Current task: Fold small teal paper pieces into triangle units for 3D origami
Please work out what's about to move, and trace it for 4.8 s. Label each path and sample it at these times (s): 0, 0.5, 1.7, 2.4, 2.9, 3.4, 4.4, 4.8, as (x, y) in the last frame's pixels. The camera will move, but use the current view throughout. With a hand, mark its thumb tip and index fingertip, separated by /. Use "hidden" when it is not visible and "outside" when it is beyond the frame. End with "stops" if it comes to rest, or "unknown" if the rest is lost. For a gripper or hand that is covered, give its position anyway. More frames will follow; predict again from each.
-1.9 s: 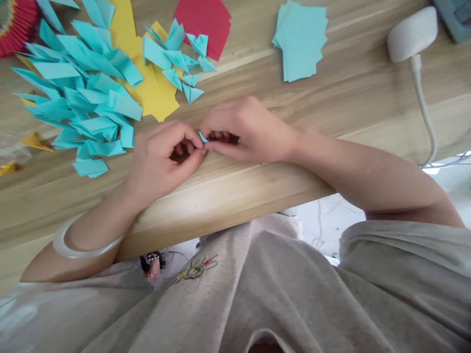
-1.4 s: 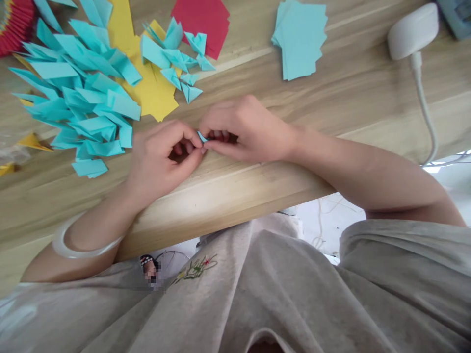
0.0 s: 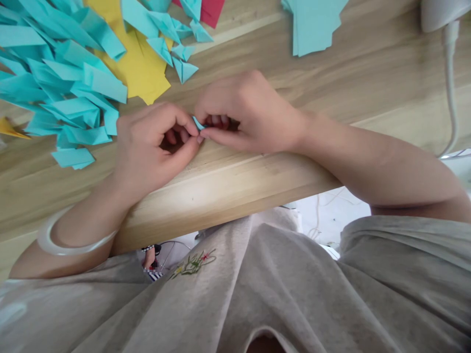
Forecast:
right hand: (205, 127)/(205, 128) (194, 125)/(201, 127) (197, 127)/(203, 130) (201, 128)/(205, 131) stops

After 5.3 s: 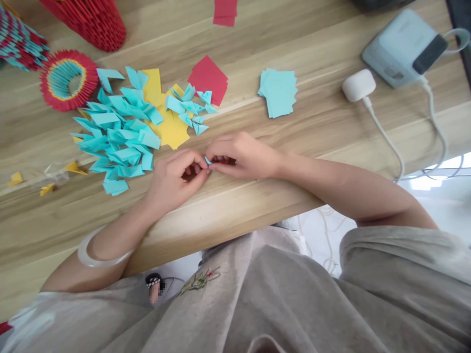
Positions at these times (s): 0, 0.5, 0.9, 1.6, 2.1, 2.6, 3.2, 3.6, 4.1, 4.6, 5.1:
left hand: (207, 168)/(205, 171) (206, 169)/(204, 170) (207, 169)/(205, 170) (207, 168)/(208, 170) (209, 169)/(206, 170) (209, 168)/(205, 169) (210, 169)/(205, 170) (212, 168)/(205, 169) (209, 168)/(207, 169) (209, 168)/(208, 170) (207, 168)/(215, 170)
right hand: (211, 165)/(214, 166) (211, 165)/(212, 166) (210, 164)/(212, 166) (208, 166)/(211, 165) (214, 165)/(222, 166) (210, 166)/(212, 165) (210, 165)/(213, 165) (211, 166)/(213, 163) (218, 167)/(226, 165) (218, 162)/(213, 163) (209, 163)/(212, 164)

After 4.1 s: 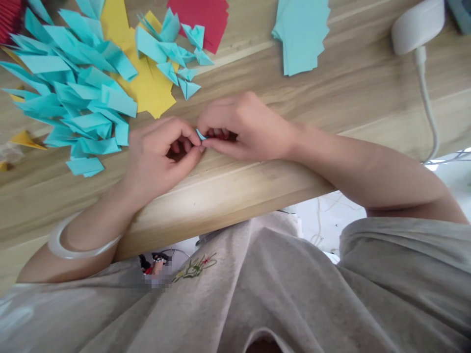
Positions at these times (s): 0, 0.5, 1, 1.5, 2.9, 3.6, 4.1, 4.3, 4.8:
left hand: (202, 145)/(199, 145) (202, 145)/(200, 147) (199, 144)/(210, 148) (204, 147)/(196, 144) (195, 161)/(212, 144) (201, 145)/(200, 147) (201, 144)/(202, 148) (200, 144)/(203, 149) (202, 145)/(200, 146)
right hand: (213, 141)/(224, 141) (212, 135)/(206, 138) (201, 137)/(205, 140) (202, 139)/(204, 140) (202, 140)/(204, 137) (205, 136)/(203, 140) (225, 119)/(220, 143) (246, 112)/(235, 143) (225, 138)/(207, 135)

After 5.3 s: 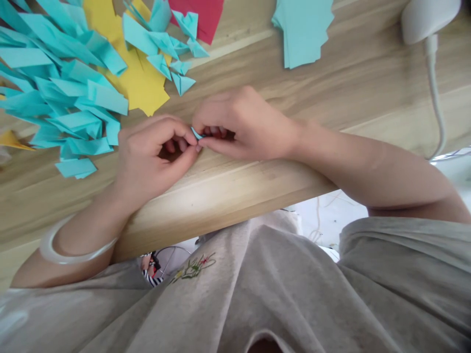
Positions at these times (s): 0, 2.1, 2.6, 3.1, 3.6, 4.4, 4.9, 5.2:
left hand: (199, 144)/(197, 148) (196, 160)/(199, 145) (194, 150)/(204, 134) (198, 146)/(196, 144) (193, 149)/(207, 137) (195, 146)/(190, 144) (200, 146)/(189, 141) (200, 145)/(188, 142)
right hand: (203, 135)/(203, 137) (197, 142)/(199, 140) (198, 138)/(200, 141) (199, 139)/(203, 142) (199, 139)/(204, 144) (198, 141)/(192, 139) (200, 136)/(198, 140) (198, 137)/(199, 140)

